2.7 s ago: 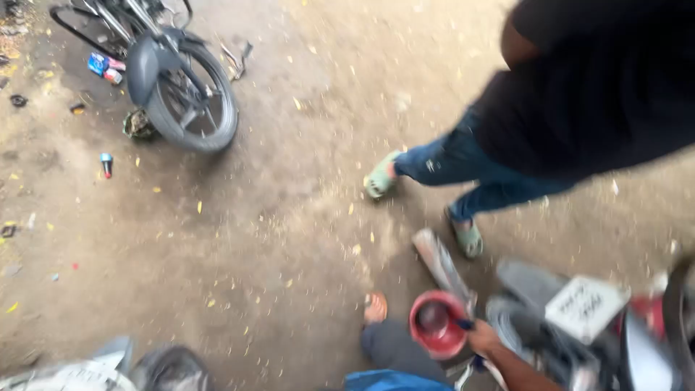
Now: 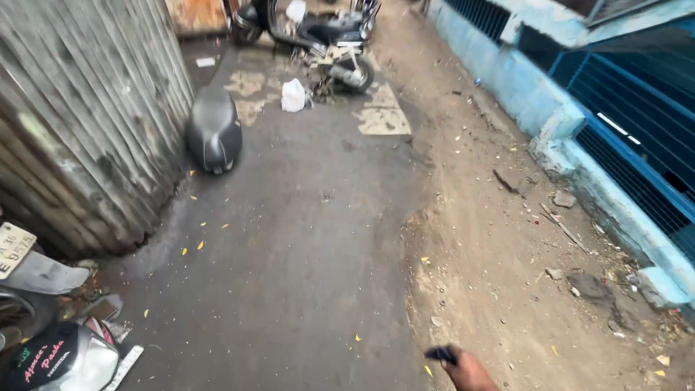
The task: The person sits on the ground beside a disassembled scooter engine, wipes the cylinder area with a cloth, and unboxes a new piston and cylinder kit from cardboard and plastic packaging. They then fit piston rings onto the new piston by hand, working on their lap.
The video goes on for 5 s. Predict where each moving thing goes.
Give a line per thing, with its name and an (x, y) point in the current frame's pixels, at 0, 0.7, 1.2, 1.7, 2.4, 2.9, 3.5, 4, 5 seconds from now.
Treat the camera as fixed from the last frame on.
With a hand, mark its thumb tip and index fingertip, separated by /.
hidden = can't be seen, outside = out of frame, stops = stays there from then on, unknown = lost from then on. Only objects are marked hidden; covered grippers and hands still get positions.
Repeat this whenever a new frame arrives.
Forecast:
small dark blue cloth: (439, 354) (358, 209) (354, 139) (319, 97) (283, 53) (293, 58) (306, 67) (320, 60) (307, 52)
thin yellow-handled scraper tool: hidden hidden hidden hidden outside (275, 32) (283, 71) (293, 54) (293, 54)
green-handled screwdriver: hidden hidden hidden (242, 42) (275, 19) (280, 65) (270, 88) (304, 85) (304, 85)
black toothed gear wheel: hidden hidden hidden (253, 43) (267, 14) (270, 62) (265, 88) hidden hidden
right hand: (448, 368)/(445, 357) (352, 190)/(353, 189) (351, 123)/(347, 123) (298, 87)/(301, 92) (282, 37)/(285, 40) (295, 47)/(297, 49) (308, 58)/(309, 59) (314, 48)/(318, 48) (304, 39)/(306, 39)

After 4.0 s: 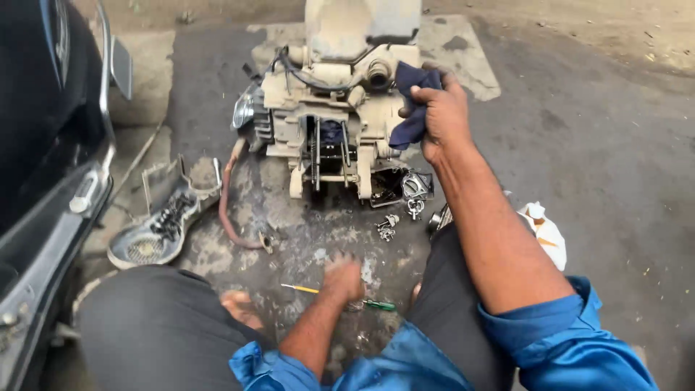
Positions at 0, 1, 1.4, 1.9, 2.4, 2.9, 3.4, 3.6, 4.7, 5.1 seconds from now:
small dark blue cloth: (413, 100) (473, 131) (436, 141) (412, 197) (351, 242) stops
larger dark blue rag: (331, 131) (331, 131) (331, 131) (331, 131) (331, 131) (344, 134) (376, 133) (447, 151) (353, 165) (349, 153)
metal timing chain: (311, 155) (322, 150) stops
left hand: (367, 300)/(362, 272) (332, 175)/(324, 179) (328, 177)/(321, 178) (323, 192)/(318, 187) (313, 180)/(303, 172) (329, 177)/(322, 182) (335, 176)/(329, 178) (334, 175)/(327, 175) (335, 179)/(328, 180) (329, 179)/(324, 177)
right hand: (416, 92)/(427, 66) (478, 110)/(485, 94) (447, 131)/(452, 118) (409, 195)/(410, 182) (366, 211)/(370, 204) (329, 155)/(336, 137) (413, 164)/(415, 148) (461, 150)/(472, 127) (354, 180)/(354, 166) (337, 164)/(348, 153)

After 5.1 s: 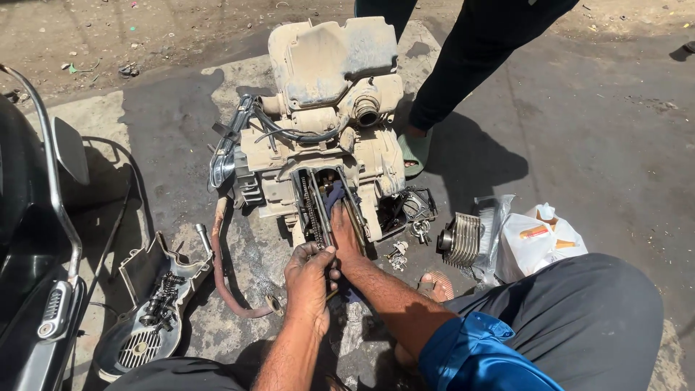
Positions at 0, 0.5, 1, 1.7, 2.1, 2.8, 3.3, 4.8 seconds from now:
larger dark blue rag: (336, 195) (330, 196) (310, 215) (316, 210) (310, 205) (312, 215) (311, 211) (336, 188)
left hand: (329, 248)/(321, 247) (331, 248)/(324, 248) (331, 245)/(326, 244) (332, 248)/(326, 246) (339, 251)/(330, 243) (333, 257)/(324, 246) (333, 257)/(322, 249) (342, 259)/(335, 251)
right hand: (327, 213)/(335, 197) (334, 219)/(335, 196) (311, 253)/(316, 238) (315, 238)/(320, 238) (317, 249)/(319, 237) (260, 257)/(261, 244) (299, 254)/(304, 232) (329, 205)/(324, 220)

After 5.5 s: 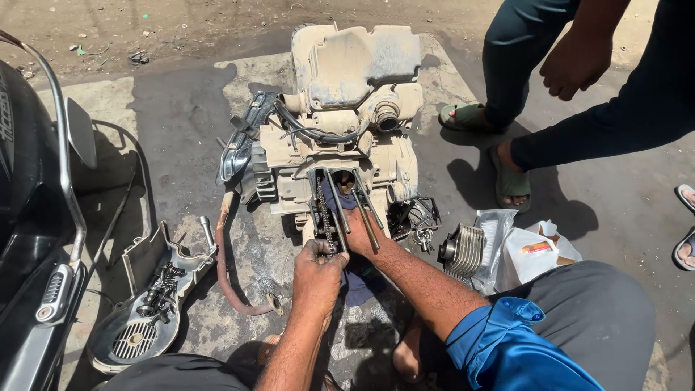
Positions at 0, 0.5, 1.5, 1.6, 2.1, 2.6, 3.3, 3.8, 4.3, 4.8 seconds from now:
larger dark blue rag: (340, 200) (396, 210) (369, 192) (370, 195) (423, 219) (363, 244) (321, 224) (347, 210) (337, 223) (343, 282)
metal timing chain: (325, 217) (325, 226) (328, 231) (328, 229) (328, 228) (329, 231) (319, 191) (326, 207) stops
left hand: (346, 257)/(338, 251) (345, 264)/(338, 262) (349, 277)/(333, 262) (349, 276)/(337, 264) (347, 269)/(325, 255) (354, 280)/(330, 257) (357, 279)/(336, 266) (357, 280)/(333, 270) (359, 279)/(336, 270) (332, 258)/(321, 252)
right hand: (340, 229)/(340, 217) (405, 179)/(393, 181) (368, 170)/(352, 156) (382, 171)/(352, 158) (445, 188)/(437, 188) (371, 230)/(380, 229) (342, 207)/(351, 206) (357, 197)/(357, 191) (350, 194)/(358, 191) (354, 248)/(343, 251)

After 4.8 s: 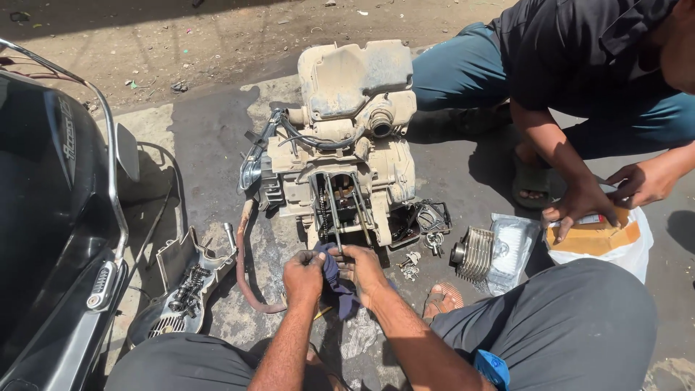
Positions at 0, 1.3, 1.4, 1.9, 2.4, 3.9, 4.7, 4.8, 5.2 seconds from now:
small dark blue cloth: (370, 291) (370, 291) (370, 291) (370, 291) (370, 291) (370, 291) (360, 299) (355, 303) (371, 319)
larger dark blue rag: (339, 280) (356, 301) (372, 293) (347, 355) (298, 189) (358, 316) (264, 263) stops
green-handled screwdriver: (376, 276) (376, 276) (376, 276) (376, 276) (376, 276) (376, 276) (376, 276) (376, 276) (396, 283)
left hand: (329, 258)/(320, 253) (316, 264)/(314, 265) (313, 244)/(306, 249) (314, 225)/(307, 231) (320, 229)/(308, 233) (345, 299)/(356, 294) (259, 253)/(258, 260) (266, 251)/(264, 255) (268, 252)/(264, 258)
right hand: (348, 248)/(338, 251) (345, 276)/(340, 275) (360, 262)/(358, 262) (380, 316)/(379, 311) (327, 181)/(316, 168) (380, 298)/(344, 307) (372, 310)/(360, 281) (369, 302)/(362, 286) (367, 302)/(367, 302)

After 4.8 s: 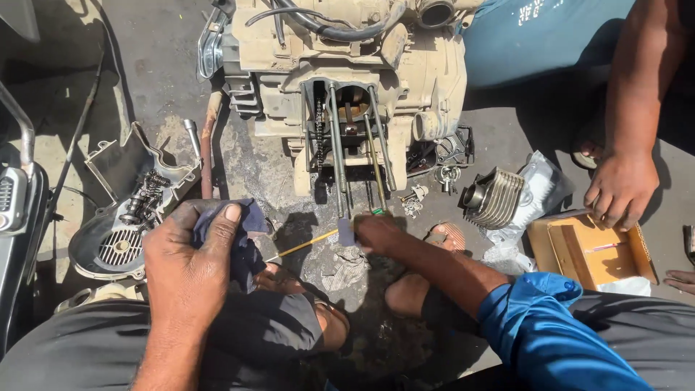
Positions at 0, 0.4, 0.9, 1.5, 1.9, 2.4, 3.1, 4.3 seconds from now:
small dark blue cloth: (346, 231) (363, 253) stops
larger dark blue rag: (237, 234) (232, 227) (327, 319) outside outside outside hidden hidden
thin yellow-handled scraper tool: (306, 244) (307, 243) (397, 328) (341, 331) outside outside outside (455, 260)
green-handled screwdriver: (377, 212) (403, 232) (459, 276) (513, 323) (573, 375) outside outside hidden
left hand: (236, 209)/(233, 211) (239, 207)/(234, 210) (319, 294)/(333, 269) (286, 241)/(325, 261) outside/(420, 378) outside outside (414, 130)/(395, 115)
right hand: (364, 234)/(357, 214) (361, 234)/(361, 233) (435, 284)/(440, 255) outside/(409, 348) outside/(548, 347) outside/(539, 385) outside (440, 264)/(428, 240)

